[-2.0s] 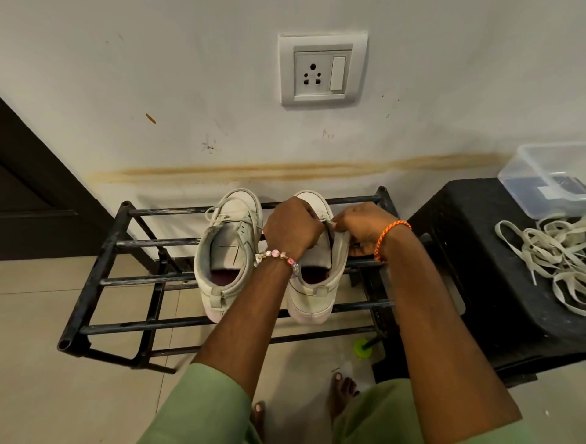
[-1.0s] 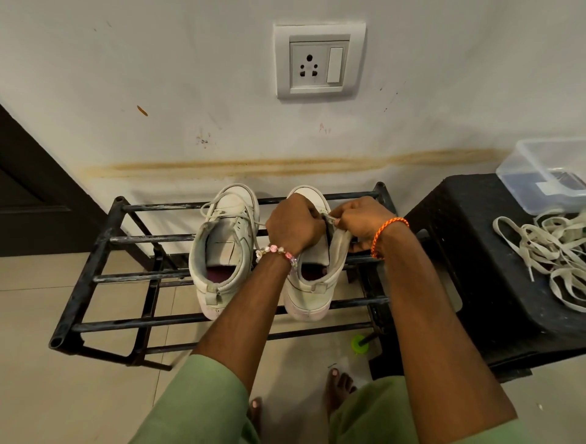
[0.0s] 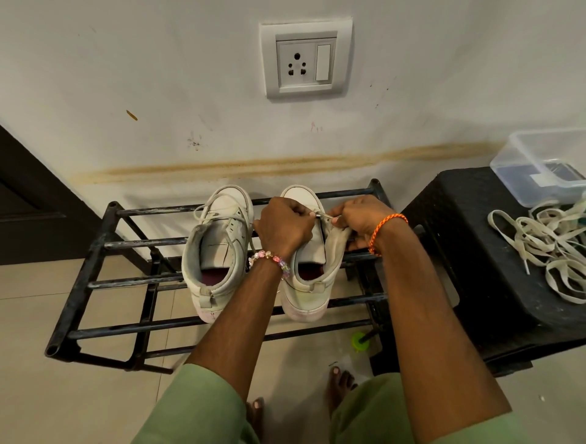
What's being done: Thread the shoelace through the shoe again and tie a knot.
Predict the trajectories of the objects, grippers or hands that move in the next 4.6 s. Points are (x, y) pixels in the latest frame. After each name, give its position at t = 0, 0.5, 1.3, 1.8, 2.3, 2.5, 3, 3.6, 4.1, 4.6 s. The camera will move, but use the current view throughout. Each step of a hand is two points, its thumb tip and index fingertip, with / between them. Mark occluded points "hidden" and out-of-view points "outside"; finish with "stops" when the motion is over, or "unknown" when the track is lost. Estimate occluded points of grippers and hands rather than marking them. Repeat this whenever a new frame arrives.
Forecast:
left hand: (313, 213)/(314, 216) (317, 216)/(316, 219) (305, 217)/(288, 218) (311, 234)/(297, 226) (307, 229)/(294, 231) (304, 226)/(291, 228) (305, 226)/(299, 223) stops
right hand: (332, 221)/(327, 217) (327, 222)/(317, 217) (337, 192)/(330, 190) (337, 184)/(332, 189) (327, 214)/(330, 223) (325, 185)/(323, 196) (322, 208)/(331, 223) (355, 141)/(358, 157) (324, 206)/(328, 217) (351, 179)/(353, 187)

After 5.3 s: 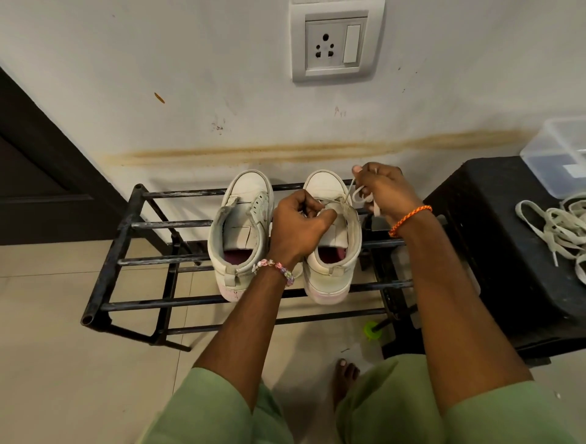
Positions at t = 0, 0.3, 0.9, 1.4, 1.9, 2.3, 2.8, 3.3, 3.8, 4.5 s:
off-white shoelace: (350, 199) (342, 202) (344, 203) (362, 210) (343, 195) (332, 204) (321, 206) (320, 205) (322, 204) (306, 198)
left hand: (332, 210)/(322, 212) (309, 203)/(306, 203) (302, 199)/(306, 212) (311, 199)/(307, 199) (323, 198)/(320, 210) (333, 208)/(320, 215) (313, 213)/(315, 211) (313, 211)/(313, 211) (311, 206)/(313, 211) (265, 150)/(268, 144)
right hand: (352, 167)/(358, 186) (348, 182)/(353, 199) (354, 193)/(352, 202) (383, 191)/(380, 165) (353, 181)/(350, 177) (347, 194)/(338, 192) (325, 204)/(325, 203) (326, 204)/(325, 201) (322, 208)/(328, 198) (342, 224)/(347, 207)

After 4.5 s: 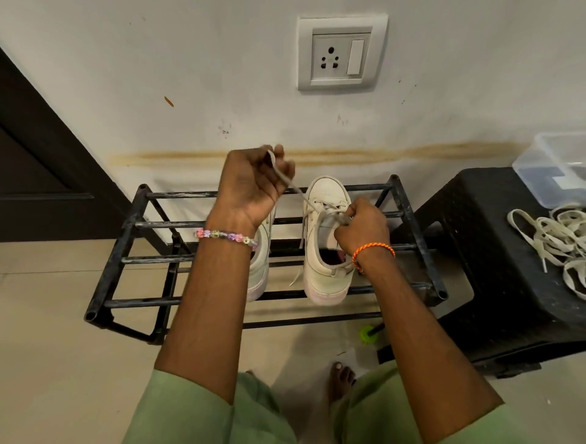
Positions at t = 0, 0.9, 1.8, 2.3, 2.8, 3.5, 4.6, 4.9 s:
off-white shoelace: (309, 201) (312, 199) (309, 199) (322, 207) (313, 200) (318, 206) (309, 192) (310, 177)
left hand: (271, 155)/(275, 149) (290, 143)/(293, 141) (290, 158)/(291, 154) (318, 204)/(313, 218) (300, 157)/(306, 162) (312, 210)/(314, 219) (308, 151)/(308, 138) (290, 170)/(281, 172)
right hand: (342, 228)/(347, 212) (336, 220)/(347, 210) (338, 219)/(346, 208) (337, 218)/(344, 207) (335, 218)/(347, 211) (335, 220)/(348, 210) (307, 183)/(296, 172) (354, 142)/(343, 152)

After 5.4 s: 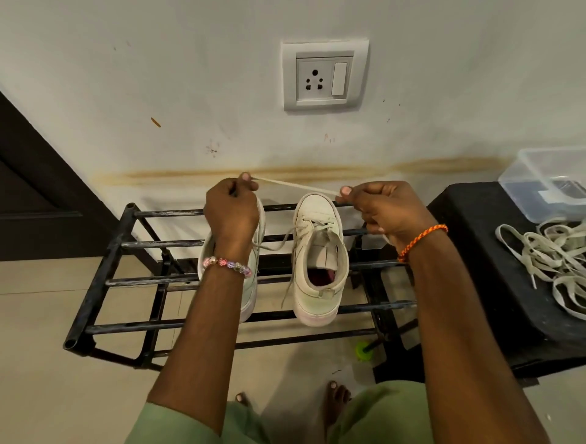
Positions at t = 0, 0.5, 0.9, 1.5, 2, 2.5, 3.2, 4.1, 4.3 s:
off-white shoelace: (296, 187) (297, 207) (332, 216) (327, 226) (327, 228) (329, 228) (329, 228) (338, 226) (345, 216)
left hand: (241, 172)/(259, 184) (208, 187)/(210, 180) (336, 200)/(338, 203) (324, 219)/(320, 221) (324, 223)/(323, 226) (325, 224)/(323, 228) (327, 230)/(328, 232) (332, 243)/(308, 219) (330, 244)/(301, 224)
right hand: (339, 188)/(337, 198) (355, 217)/(361, 220) (335, 204)/(340, 204) (330, 233)/(331, 230) (344, 237)/(340, 235) (344, 235)/(339, 232) (347, 238)/(338, 235) (372, 194)/(364, 189) (388, 135)/(384, 137)

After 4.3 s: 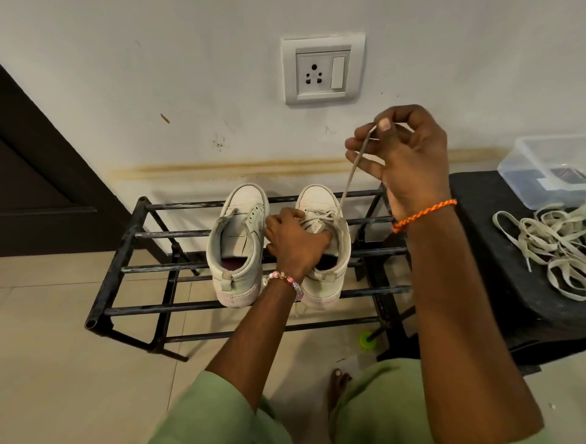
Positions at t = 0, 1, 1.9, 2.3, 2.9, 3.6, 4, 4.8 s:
white sneaker with pink heel: (328, 249) (327, 249) (328, 249) (327, 249) (321, 247) (321, 246) (320, 249) (314, 246)
off-white shoelace: (342, 201) (337, 213) (334, 213) (330, 215) (327, 215) (338, 219) (334, 218) (313, 214)
left hand: (330, 231)/(303, 213) (320, 227)/(310, 230) (320, 227)/(310, 232) (320, 227)/(310, 232) (310, 213)/(304, 222) (299, 215)/(297, 229) (329, 228)/(318, 221) (294, 231)/(300, 228)
right hand: (382, 124)/(377, 125) (361, 163)/(361, 167) (351, 181)/(354, 185) (334, 205)/(339, 218) (330, 210)/(338, 222) (350, 208)/(353, 202) (360, 204)/(358, 203) (327, 212)/(321, 205)

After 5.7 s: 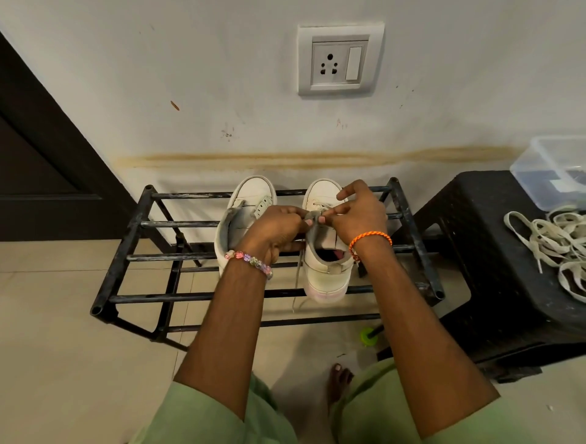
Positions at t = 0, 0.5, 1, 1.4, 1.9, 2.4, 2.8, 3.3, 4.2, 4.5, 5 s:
left hand: (309, 223)/(316, 219) (312, 219)/(316, 218) (304, 205)/(306, 208) (267, 147)/(271, 150) (322, 214)/(319, 216) (314, 168)/(318, 168) (326, 209)/(319, 216) (317, 191)/(322, 191) (305, 190)/(310, 188) (324, 215)/(319, 216) (314, 215)/(317, 223)
right hand: (320, 219)/(336, 198) (315, 224)/(327, 209) (331, 219)/(344, 207) (338, 220)/(344, 217) (340, 228)/(348, 219) (340, 229)/(347, 217) (344, 228)/(352, 216) (346, 228)/(351, 216) (344, 228)/(351, 216) (343, 227)/(348, 219) (344, 227)/(346, 220)

